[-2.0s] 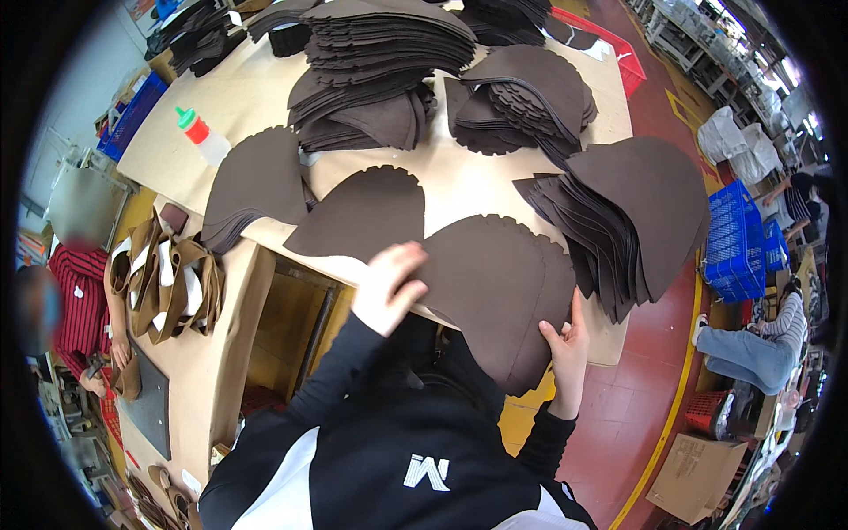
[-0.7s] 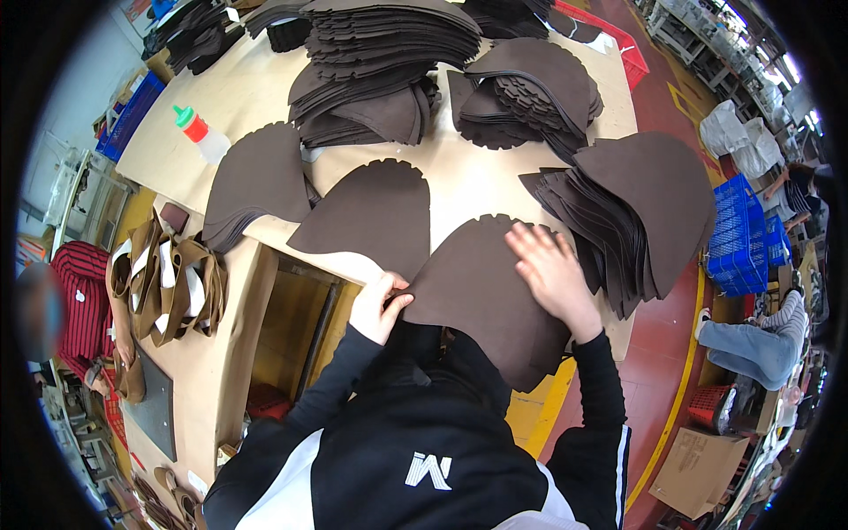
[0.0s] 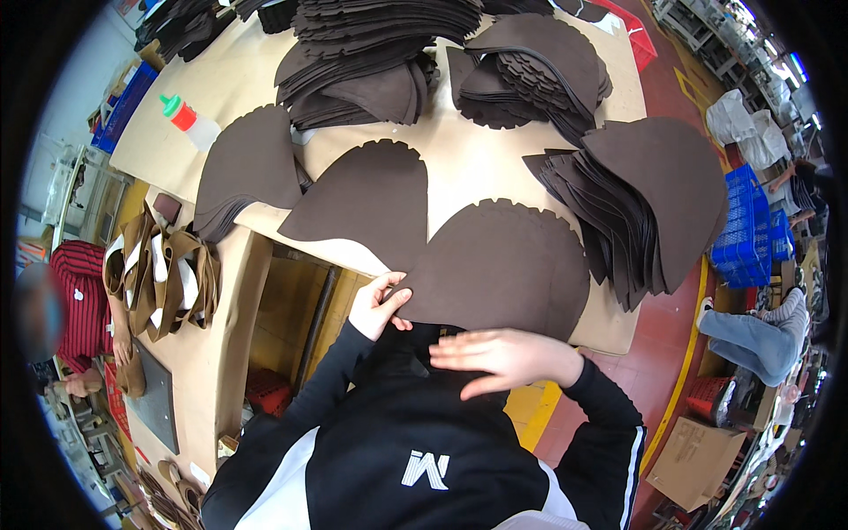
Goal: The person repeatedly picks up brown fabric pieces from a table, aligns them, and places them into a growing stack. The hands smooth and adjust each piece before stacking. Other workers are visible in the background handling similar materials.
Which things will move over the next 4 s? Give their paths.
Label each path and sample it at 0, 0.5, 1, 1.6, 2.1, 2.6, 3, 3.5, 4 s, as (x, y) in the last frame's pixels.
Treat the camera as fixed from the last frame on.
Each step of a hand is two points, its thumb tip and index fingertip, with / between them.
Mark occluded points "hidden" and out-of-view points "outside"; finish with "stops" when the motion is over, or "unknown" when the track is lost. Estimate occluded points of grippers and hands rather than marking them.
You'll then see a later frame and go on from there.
brown scalloped fabric piece: (501, 269) (498, 261) (476, 273) (386, 205) (360, 195) stops
brown scalloped fabric piece: hidden hidden hidden (509, 249) (496, 259) (509, 259) (501, 274) (497, 278) (491, 278)
left hand: (407, 291)/(407, 280) (407, 295)/(408, 286) (417, 302)/(418, 291) (304, 230)/(303, 213) (398, 308)/(393, 302) (418, 298)/(416, 276) (412, 300)/(415, 278) (416, 299)/(419, 276) (417, 300)/(415, 262)
right hand: (463, 390)/(435, 344) (450, 352)/(448, 285) (474, 300)/(481, 237) (498, 331)/(491, 265) (468, 368)/(459, 302) (455, 327)/(452, 267) (441, 395)/(420, 353) (516, 276)/(528, 214) (481, 296)/(474, 239)

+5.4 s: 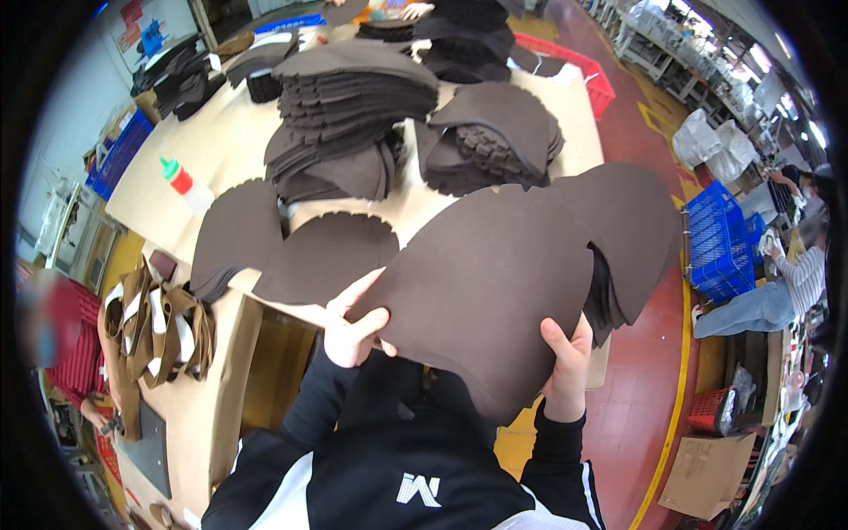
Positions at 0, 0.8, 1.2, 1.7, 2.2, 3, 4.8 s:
brown scalloped fabric piece: (488, 285) (225, 218) (255, 224) (238, 232) stops
brown scalloped fabric piece: hidden (486, 337) (486, 337) (486, 337) (490, 323) (472, 326) (345, 267)
left hand: (385, 313)/(383, 269) (176, 259)/(167, 250) (191, 268)/(165, 264) (421, 351)/(419, 317) (418, 349)/(419, 323) (378, 335)/(383, 310) (315, 294)/(308, 269)
right hand: (544, 323)/(541, 298) (542, 337)/(540, 317) (534, 337)/(532, 314) (469, 339)/(458, 311) (452, 378)/(455, 330) (449, 430)/(427, 390) (439, 379)/(455, 328)

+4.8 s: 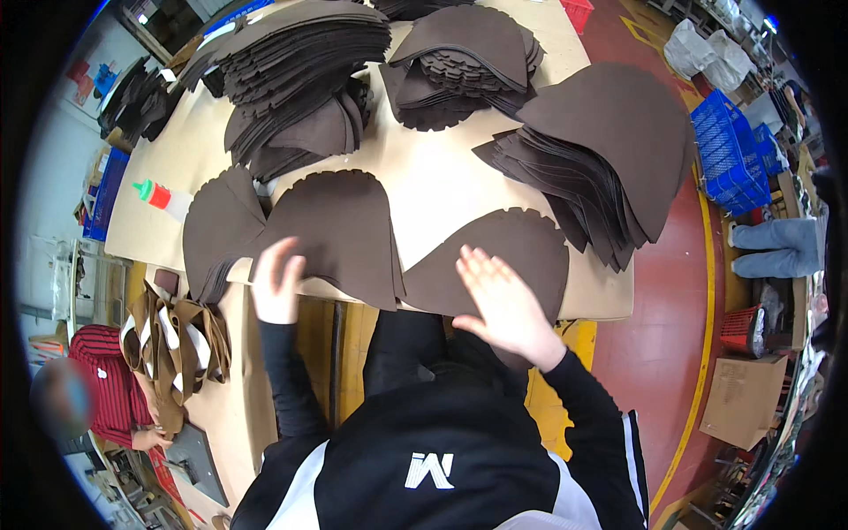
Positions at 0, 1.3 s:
brown scalloped fabric piece: (506, 258) (407, 236)
left hand: (309, 264)/(298, 240) (333, 237)/(325, 216)
right hand: (454, 326)/(461, 268) (552, 259)/(558, 217)

